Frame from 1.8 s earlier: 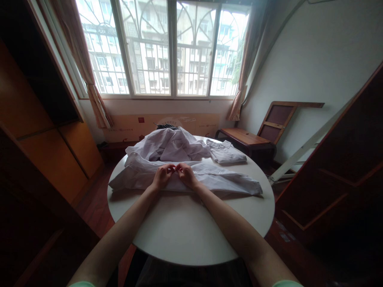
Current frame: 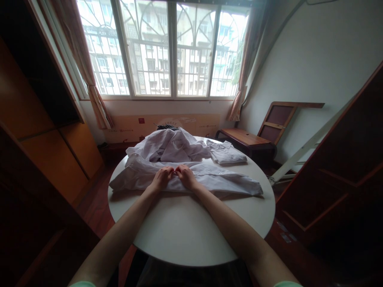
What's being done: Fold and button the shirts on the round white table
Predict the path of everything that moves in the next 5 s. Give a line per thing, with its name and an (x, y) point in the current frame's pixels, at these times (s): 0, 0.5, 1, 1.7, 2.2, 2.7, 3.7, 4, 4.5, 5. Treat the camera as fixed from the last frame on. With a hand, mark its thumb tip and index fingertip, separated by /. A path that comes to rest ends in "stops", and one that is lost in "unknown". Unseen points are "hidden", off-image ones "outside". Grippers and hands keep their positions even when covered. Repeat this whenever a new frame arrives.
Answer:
white long-sleeved shirt: (177, 179) (177, 179) (177, 179) (174, 177) (170, 177) (165, 178) stops
left hand: (173, 172)/(175, 175) (174, 173)/(176, 174) (174, 172)/(175, 173) (169, 168)/(170, 169) (164, 167)/(165, 165) (175, 174)/(178, 171) (183, 174)/(181, 174) stops
right hand: (176, 171)/(175, 173) (177, 172)/(175, 173) (178, 172)/(176, 172) (184, 170)/(181, 168) (184, 171)/(184, 172) (181, 172)/(180, 174) (184, 172)/(183, 173) stops

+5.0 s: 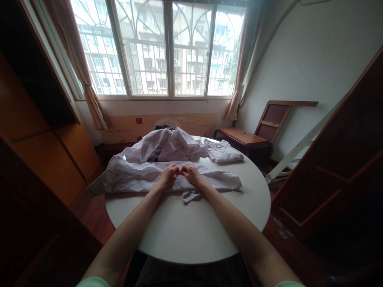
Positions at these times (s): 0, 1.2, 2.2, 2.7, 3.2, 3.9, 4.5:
white long-sleeved shirt: (161, 177) (160, 177) (161, 177) (157, 177) (155, 177) (150, 178) (150, 178)
left hand: (179, 172)/(179, 174) (178, 172)/(179, 172) (179, 172)/(179, 173) (175, 166)/(176, 166) (175, 169)/(176, 169) (183, 175)/(185, 176) (187, 177)/(187, 174)
right hand: (182, 172)/(181, 173) (184, 172)/(181, 172) (184, 172)/(182, 173) (196, 167)/(194, 167) (190, 168)/(191, 170) (190, 174)/(191, 176) (192, 173)/(191, 174)

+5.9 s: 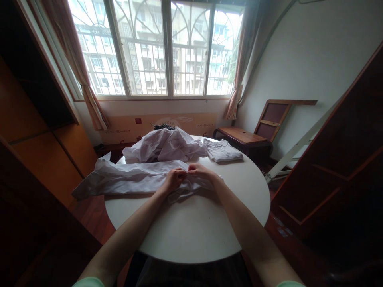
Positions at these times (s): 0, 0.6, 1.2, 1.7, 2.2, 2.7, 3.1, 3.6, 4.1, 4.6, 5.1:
left hand: (184, 176)/(185, 180) (188, 176)/(186, 178) (188, 176)/(186, 179) (187, 175)/(185, 180) (189, 177)/(187, 180) (189, 176)/(188, 179) (187, 175)/(189, 176) (191, 177)/(187, 178) (188, 173)/(183, 180) (174, 166)/(169, 173) (177, 169)/(173, 177)
right hand: (189, 174)/(190, 174) (188, 176)/(189, 175) (187, 176)/(188, 176) (186, 176)/(189, 177) (187, 177)/(189, 177) (187, 176)/(189, 176) (191, 173)/(190, 173) (199, 163)/(198, 164) (192, 170)/(195, 167) stops

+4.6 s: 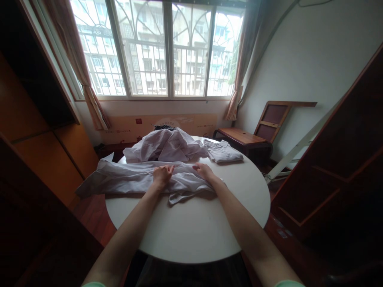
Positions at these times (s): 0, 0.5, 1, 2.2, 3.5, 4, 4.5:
white long-sleeved shirt: (151, 179) (152, 178) (176, 188) (202, 192) (191, 204) (194, 175) (193, 193)
left hand: (175, 166)/(170, 173) (178, 170)/(173, 177) (164, 183)/(156, 185) (129, 140)/(129, 134) (138, 183)/(138, 185) (122, 143)/(122, 144) (125, 152)/(126, 162)
right hand: (193, 167)/(193, 169) (192, 169)/(194, 169) (222, 182)/(224, 185) unknown

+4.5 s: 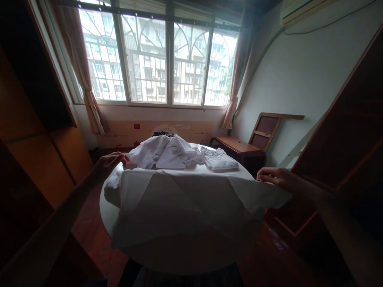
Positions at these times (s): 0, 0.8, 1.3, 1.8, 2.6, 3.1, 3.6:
white long-sleeved shirt: (190, 199) (191, 207) (191, 205) (191, 181) (187, 194) (184, 183) (184, 190)
left hand: (125, 156)/(125, 166) (137, 198)/(139, 192) unknown
right hand: (256, 177)/(257, 182) (246, 202)/(247, 200) (255, 186)/(260, 189) (258, 165)/(260, 166) (223, 226)/(222, 228) (235, 163)/(236, 158) (209, 180)/(209, 176)

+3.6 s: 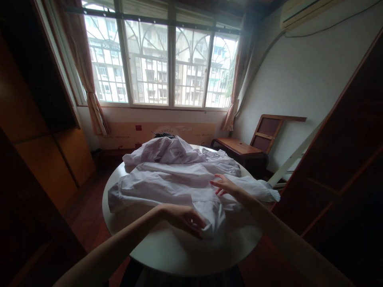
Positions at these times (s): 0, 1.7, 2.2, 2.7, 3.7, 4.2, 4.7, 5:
white long-sleeved shirt: (186, 191) (184, 152) (168, 106) (167, 122) (167, 149) stops
white buttoned shirt: (225, 163) (225, 163) (225, 163) (225, 163) (224, 162) (239, 151) (266, 130) (213, 195)
left hand: (202, 238)/(196, 237) (142, 162)/(144, 153) (126, 101)/(127, 88) unknown
right hand: (210, 182)/(210, 177) (230, 154)/(229, 148) unknown

